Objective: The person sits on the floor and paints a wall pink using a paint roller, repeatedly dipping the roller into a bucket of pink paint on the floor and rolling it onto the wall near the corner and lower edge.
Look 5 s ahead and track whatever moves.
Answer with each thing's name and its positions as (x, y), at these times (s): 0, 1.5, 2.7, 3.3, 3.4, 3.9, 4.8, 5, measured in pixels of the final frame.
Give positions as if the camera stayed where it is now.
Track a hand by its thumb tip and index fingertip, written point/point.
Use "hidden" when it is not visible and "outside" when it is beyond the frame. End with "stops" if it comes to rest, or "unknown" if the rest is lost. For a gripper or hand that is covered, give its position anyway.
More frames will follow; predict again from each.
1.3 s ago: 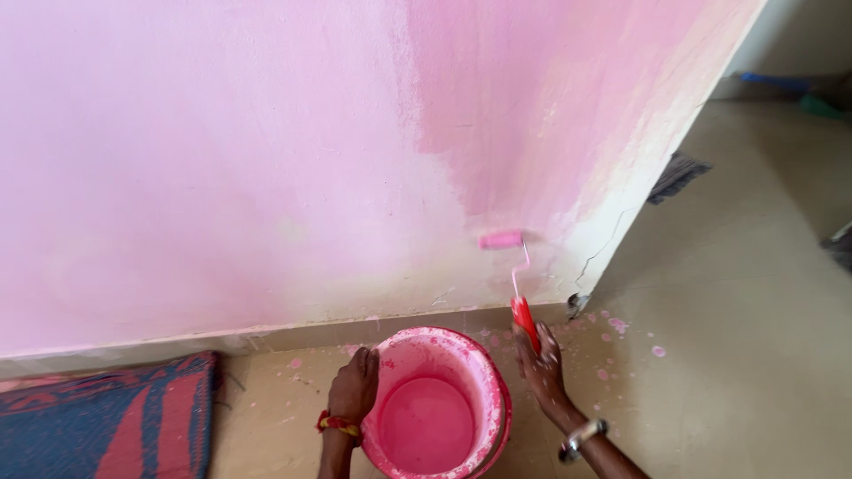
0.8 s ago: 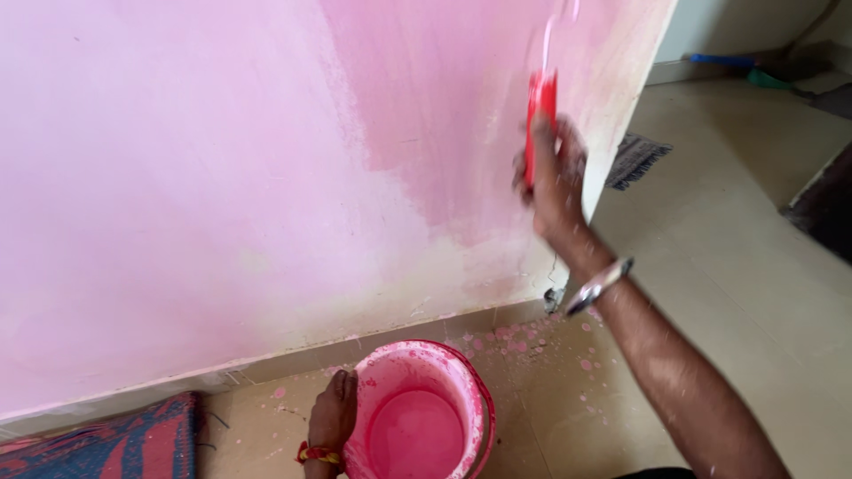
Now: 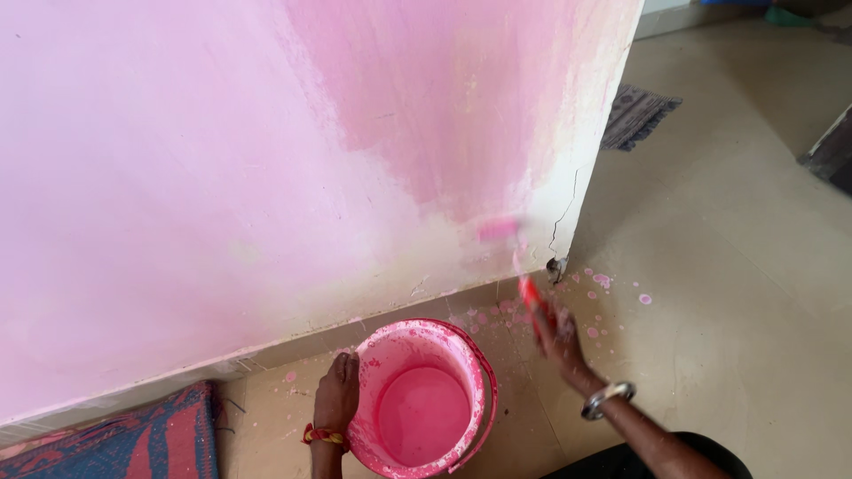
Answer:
small paint roller with red handle: (526, 279) (552, 288) (485, 332) (437, 397) (427, 389) (496, 370) (495, 379) (496, 380)
left hand: (357, 344)/(351, 345) (352, 350)/(346, 351) (364, 357)/(362, 345) (364, 345)/(363, 356) (365, 346)/(364, 356) (362, 349)/(360, 362) (358, 360)/(357, 371) (358, 358)/(357, 371)
right hand: (532, 295)/(530, 310) (551, 298)/(545, 311) (521, 350)/(518, 315) (444, 388)/(438, 379) (431, 390)/(416, 367) (531, 385)/(535, 355) (528, 399)/(529, 368) (529, 399)/(531, 370)

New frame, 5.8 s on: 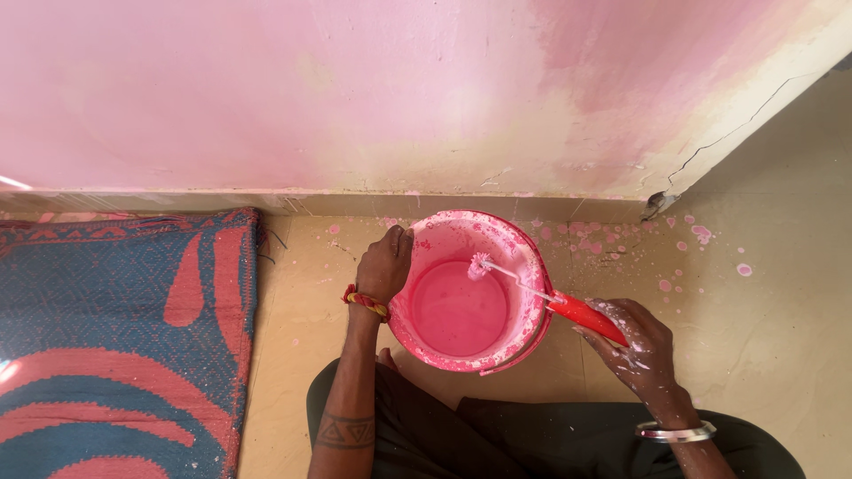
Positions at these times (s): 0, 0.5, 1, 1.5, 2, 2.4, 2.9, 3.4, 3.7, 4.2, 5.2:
small paint roller with red handle: (549, 298) (550, 298) (549, 300) (551, 298) (549, 302) (549, 302) (550, 303) (547, 297) (614, 246) outside outside
left hand: (409, 232)/(404, 242) (410, 232)/(404, 243) (409, 233)/(403, 243) (410, 232)/(404, 244) (408, 232)/(403, 241) (409, 233)/(404, 243) (410, 232)/(405, 241) (416, 233)/(414, 224) (416, 224)/(409, 231) stops
right hand: (580, 328)/(595, 302) (583, 327)/(598, 301) (579, 328)/(595, 303) (581, 329)/(599, 305) (579, 333)/(598, 306) (579, 330)/(595, 305) (580, 328)/(588, 307) (581, 327)/(584, 312) (632, 283)/(624, 280) outside outside/(840, 145)

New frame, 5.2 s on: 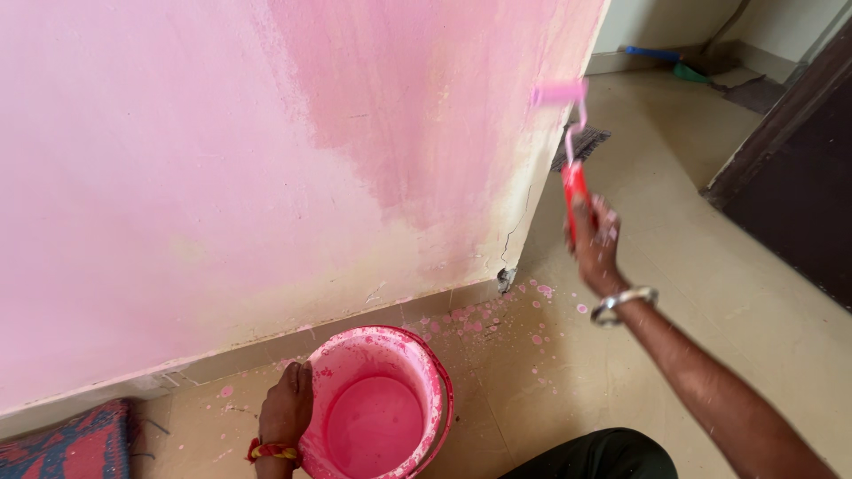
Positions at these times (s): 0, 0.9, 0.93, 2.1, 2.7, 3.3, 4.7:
small paint roller with red handle: (571, 166) (577, 161) (572, 175) (554, 210) (558, 77) (523, 192) (498, 289)
left hand: (310, 358)/(306, 368) (311, 357)/(306, 366) (310, 357)/(305, 364) (318, 357)/(313, 344) (302, 353)/(298, 365) (294, 359)/(290, 366) (284, 374)/(281, 383)
right hand: (578, 195)/(572, 218) (584, 194)/(576, 213) (581, 202)/(573, 219) (561, 235)/(557, 242) (555, 113)/(553, 128) (528, 227)/(545, 199) (505, 318)/(513, 292)

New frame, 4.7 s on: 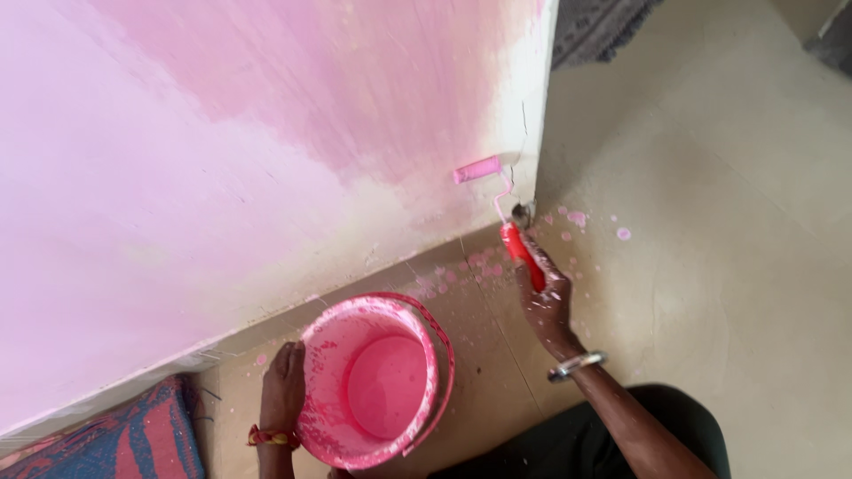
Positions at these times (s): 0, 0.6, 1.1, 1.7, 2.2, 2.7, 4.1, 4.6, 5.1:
small paint roller with red handle: (507, 226) (505, 181) (503, 204) (492, 257) (469, 192) (465, 242) (405, 198) (464, 265) (421, 231)
left hand: (298, 342)/(302, 348) (301, 341)/(306, 344) (309, 338)/(311, 350) (316, 338)/(318, 348) (318, 335)/(322, 344) stops
right hand: (517, 260)/(526, 228) (515, 224)/(524, 189) (514, 238)/(522, 208) (500, 280)/(507, 253) (478, 241)/(486, 205) (474, 278)/(479, 245) (424, 250)/(423, 217) (476, 294)/(476, 265) (440, 266)/(433, 236)

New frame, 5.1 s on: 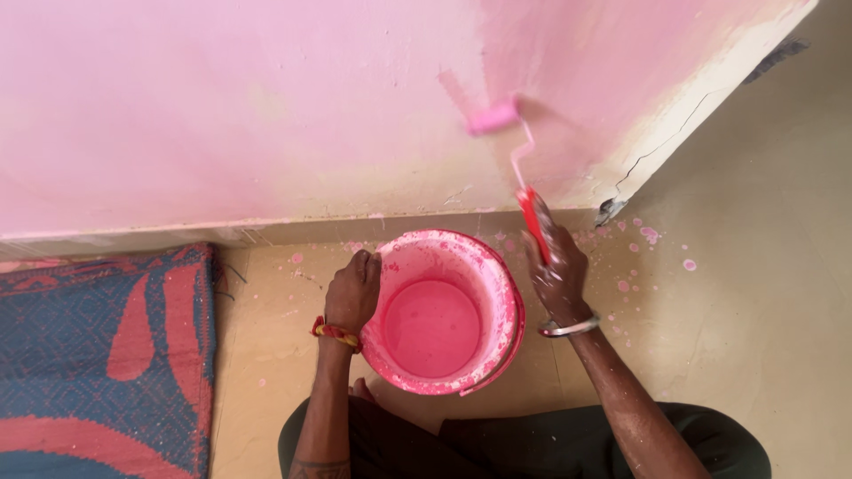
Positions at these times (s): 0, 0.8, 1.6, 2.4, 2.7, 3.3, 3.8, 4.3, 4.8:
small paint roller with red handle: (524, 192) (483, 159) (470, 117) (468, 85) (549, 170) (524, 25) (503, 113) (466, 163) outside
left hand: (378, 253)/(373, 262) (377, 253)/(373, 265) (380, 250)/(378, 261) (381, 250)/(378, 259) (385, 247)/(379, 260) (384, 246)/(380, 259) (388, 241)/(383, 257) stops
right hand: (527, 232)/(539, 200) (498, 206)/(507, 174) (492, 176)/(498, 138) (490, 149)/(501, 102) (552, 209)/(569, 175) (498, 126)/(525, 81) (486, 181)/(507, 144) (444, 211)/(464, 177) outside

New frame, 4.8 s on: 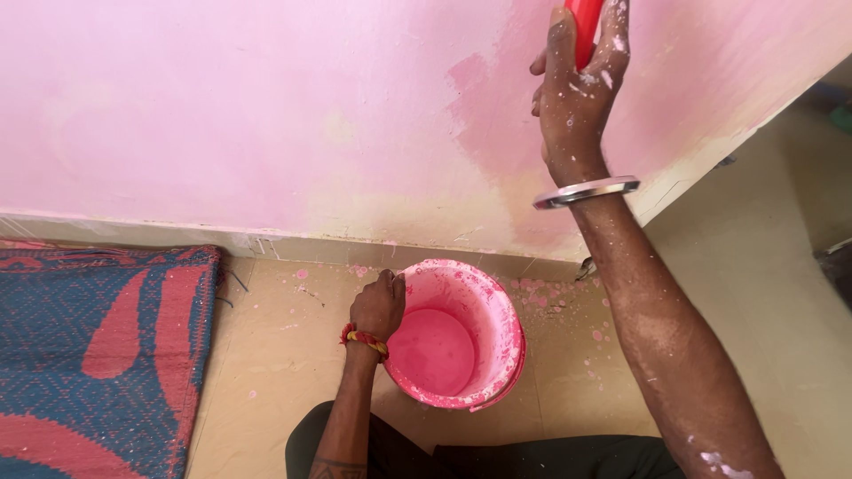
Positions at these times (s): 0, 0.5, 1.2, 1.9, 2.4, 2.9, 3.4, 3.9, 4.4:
small paint roller with red handle: (583, 13) (487, 209) (537, 262) (637, 162) (600, 200) (575, 214) (610, 142) (546, 259) (586, 132)
left hand: (405, 268)/(395, 280) (404, 268)/(394, 279) (392, 276)/(384, 287) stops
right hand: (547, 39)/outside (469, 248)/(490, 222) (526, 288)/(546, 270) (610, 209)/(632, 191) (586, 239)/(605, 222) (561, 246)/(585, 227) (605, 196)/(622, 167) (536, 283)/(561, 260) (565, 198)/(598, 161)

